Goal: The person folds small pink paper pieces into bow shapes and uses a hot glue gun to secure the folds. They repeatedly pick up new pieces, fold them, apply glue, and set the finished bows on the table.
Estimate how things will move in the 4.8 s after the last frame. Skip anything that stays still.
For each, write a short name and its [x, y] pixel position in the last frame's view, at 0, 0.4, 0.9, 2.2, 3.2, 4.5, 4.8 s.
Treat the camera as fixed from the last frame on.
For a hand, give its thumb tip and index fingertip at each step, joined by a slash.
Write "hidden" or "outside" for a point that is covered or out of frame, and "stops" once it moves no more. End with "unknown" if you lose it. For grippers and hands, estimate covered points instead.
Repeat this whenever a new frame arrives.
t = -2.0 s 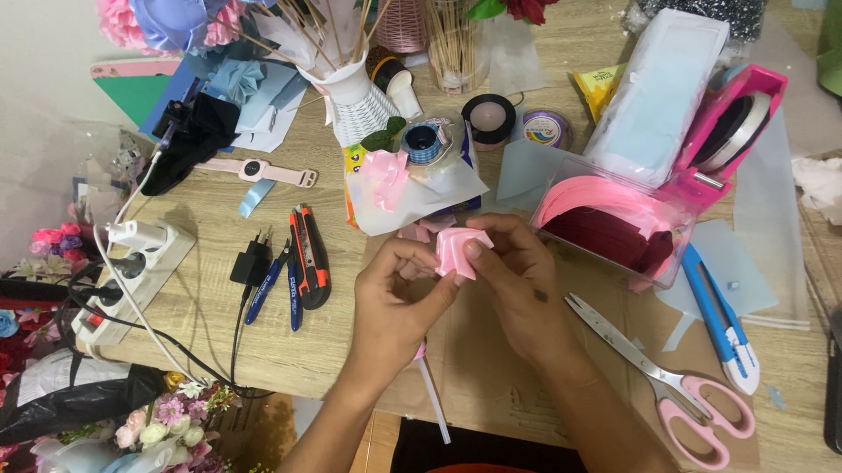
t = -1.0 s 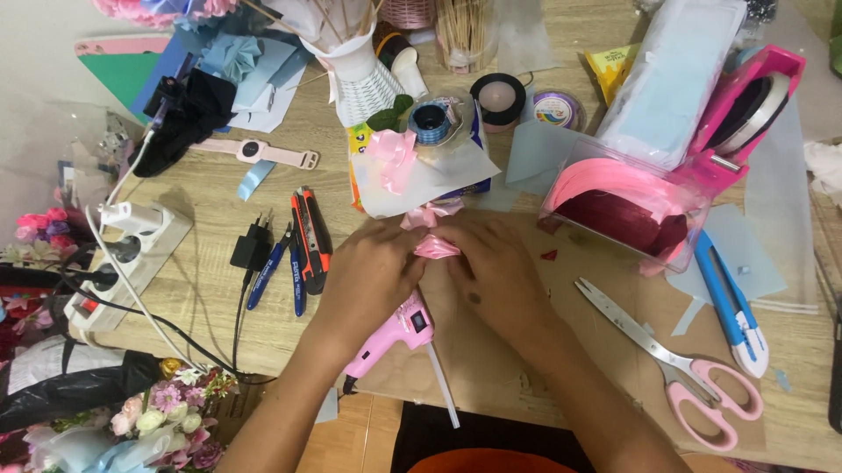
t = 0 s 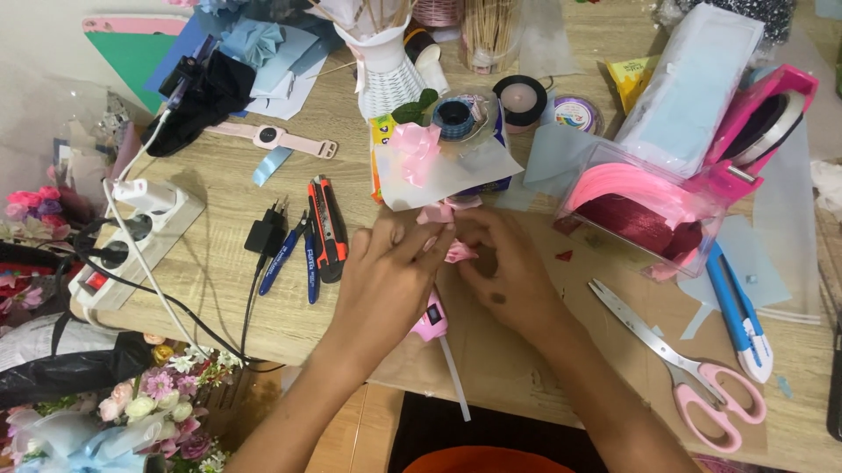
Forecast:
bunch of folded pink petals: [459, 251] [426, 258] [362, 254] [406, 258] [490, 277] [480, 300] [481, 310]
folded pink petal: [435, 213] [435, 213] [435, 213] [464, 290] [493, 297] [490, 312] [491, 318]
left hand: [435, 257]/[452, 235] [402, 267]/[419, 240] [344, 268]/[331, 224] [403, 283]/[376, 243] [478, 303]/[441, 295] [471, 324]/[463, 291] [466, 329]/[467, 288]
right hand: [460, 259]/[458, 210] [447, 282]/[451, 224] [360, 367]/[384, 341] [470, 296]/[485, 271] [496, 313]/[521, 277] [498, 323]/[501, 272] [502, 327]/[492, 287]

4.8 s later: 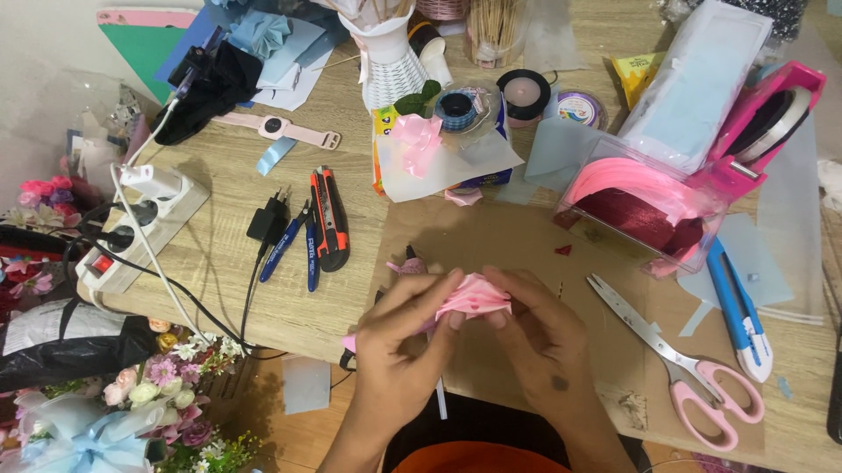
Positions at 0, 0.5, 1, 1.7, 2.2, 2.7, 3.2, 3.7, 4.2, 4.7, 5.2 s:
bunch of folded pink petals: [474, 296] [467, 287] [458, 298] [488, 281] [500, 272] [527, 308] [534, 313] [533, 313] [531, 315] [533, 326] [566, 327]
folded pink petal: [485, 307] [481, 302] [486, 337] [505, 357] [560, 373] [527, 324] hidden hidden hidden hidden [522, 257]
left hand: [458, 314]/[459, 274] [450, 308]/[445, 278] [437, 323]/[437, 302] [465, 302]/[464, 285] [479, 291]/[478, 277] [506, 322]/[506, 311] [528, 338]/[525, 329] [540, 337]/[531, 336] [521, 329]/[512, 337] [521, 337]/[501, 352] [498, 305]/[504, 277]
right hand: [494, 314]/[486, 275] [487, 313]/[499, 303] [519, 332]/[512, 338] [522, 342]/[529, 351] [579, 353]/[569, 366] [508, 321]/[534, 327] [536, 317]/[524, 277] [538, 306]/[491, 281] [533, 327]/[498, 301] [546, 338]/[540, 310] [583, 337]/[586, 324]

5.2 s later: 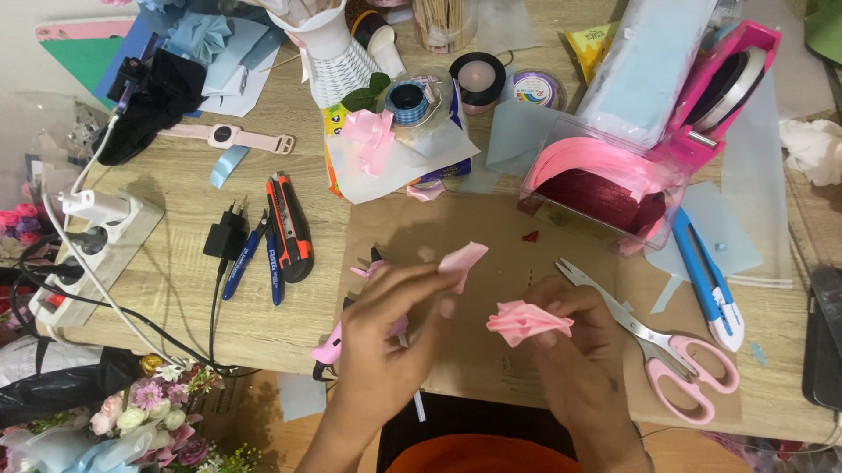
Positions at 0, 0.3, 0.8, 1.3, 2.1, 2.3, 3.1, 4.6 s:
bunch of folded pink petals: [528, 322] [514, 334] [519, 324] [532, 307] [514, 354] [508, 356] [520, 329] [513, 337]
folded pink petal: [462, 261] [501, 304] hidden hidden hidden hidden hidden hidden
folded pink petal: [424, 191] [424, 191] [424, 191] [431, 186] [485, 319] [492, 328] hidden hidden
left hand: [456, 307]/[458, 278] [481, 328]/[480, 296] [489, 326]/[507, 298] [432, 212]/[426, 194] [471, 321]/[492, 301] [475, 348]/[508, 317] [511, 365]/[522, 304] [493, 353]/[517, 326]
right hand: [544, 331]/[547, 317] [522, 342]/[538, 313] [532, 321]/[541, 316] [547, 305]/[553, 290] [532, 350]/[545, 325] [520, 349]/[517, 302] [528, 334]/[519, 281] [515, 347]/[512, 316]

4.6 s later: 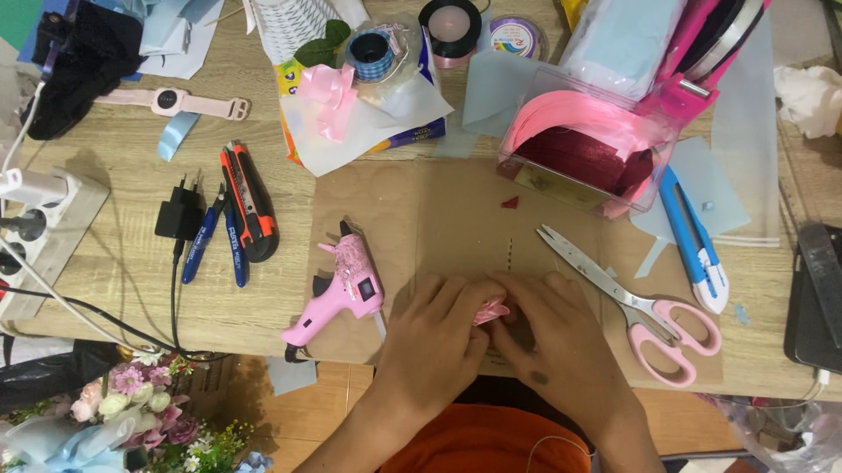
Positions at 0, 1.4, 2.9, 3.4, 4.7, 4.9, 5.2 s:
bunch of folded pink petals: [491, 311] [377, 175] [394, 189] [365, 182] [388, 178] stops
left hand: [471, 328]/[495, 300] [368, 193]/[383, 160] [332, 225]/[331, 224] [323, 327]/[300, 305] [309, 321]/[304, 320] [306, 325]/[303, 328] [323, 330]/[324, 330]
right hand: [494, 321]/[490, 290] [480, 310]/[482, 259] [421, 295]/[425, 239] [375, 261]/[366, 204] [603, 97]/[626, 122] [620, 103]/[633, 112] [636, 134]/[589, 137]

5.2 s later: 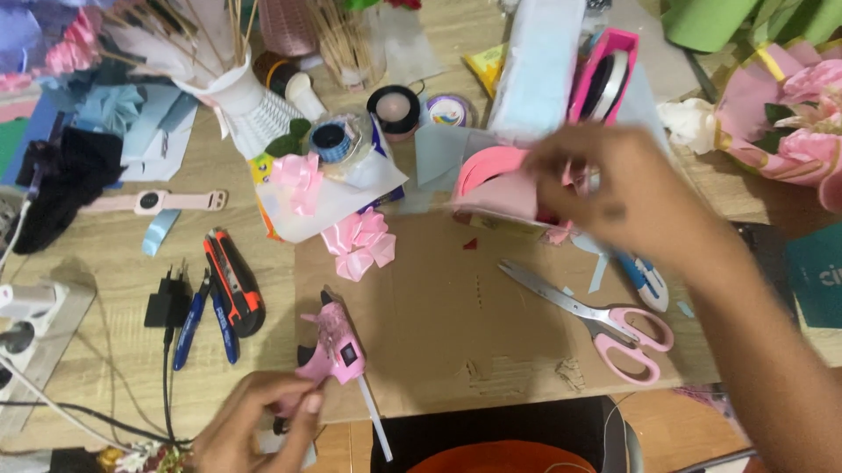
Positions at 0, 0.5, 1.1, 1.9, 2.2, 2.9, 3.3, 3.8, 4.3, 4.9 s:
pink hot glue gun: [335, 349] [333, 345] [333, 345] [334, 350] [334, 343] [389, 360] [396, 361] [386, 374] [407, 388] [408, 388]
rectangular pink ribbon piece: [500, 196] [458, 322] [458, 331] [447, 317] stops
left hand: [318, 391]/[318, 390] [496, 381]/[455, 331] [462, 365]/[445, 349] [333, 396]/[317, 340] [328, 369]/[311, 341] [394, 371]/[373, 376] [405, 374]/[369, 382] [391, 380]/[377, 371] [409, 394]/[384, 392] [408, 387]/[388, 390]
right hand: [549, 182]/[514, 188] [490, 329]/[478, 322] [475, 363]/[439, 309] [454, 349]/[424, 298] [453, 351]/[422, 295] [453, 355]/[421, 294] stops

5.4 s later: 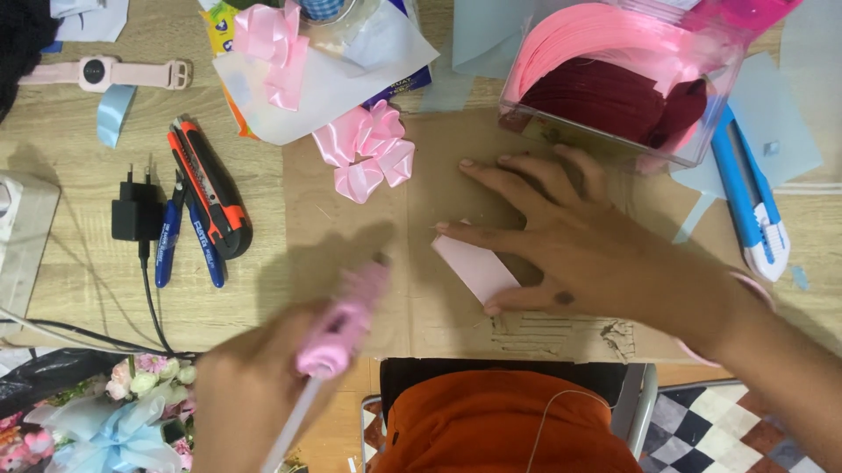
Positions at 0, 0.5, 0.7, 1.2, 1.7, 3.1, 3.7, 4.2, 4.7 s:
pink hot glue gun: [345, 322] [330, 261] [312, 263] stops
rectangular pink ribbon piece: [476, 267] [476, 261] [485, 260] [490, 264] [502, 258] [496, 254] [490, 257] [487, 257] [514, 265]
left hand: [345, 338]/[331, 318] [341, 310]/[325, 251] [421, 272]/[408, 247] [451, 252]/[453, 249] [455, 260]/[472, 260] [459, 279]/[481, 248] [462, 266]/[469, 251] [458, 266]/[463, 265] [469, 275]/[472, 271]
right hand: [488, 313]/[447, 230] [494, 290]/[506, 257] [507, 286]/[501, 258] [525, 280]/[492, 261] [545, 289]/[490, 260] [533, 291]/[491, 258] [524, 284]/[492, 262] [516, 276]/[493, 260] [540, 275]/[544, 240]

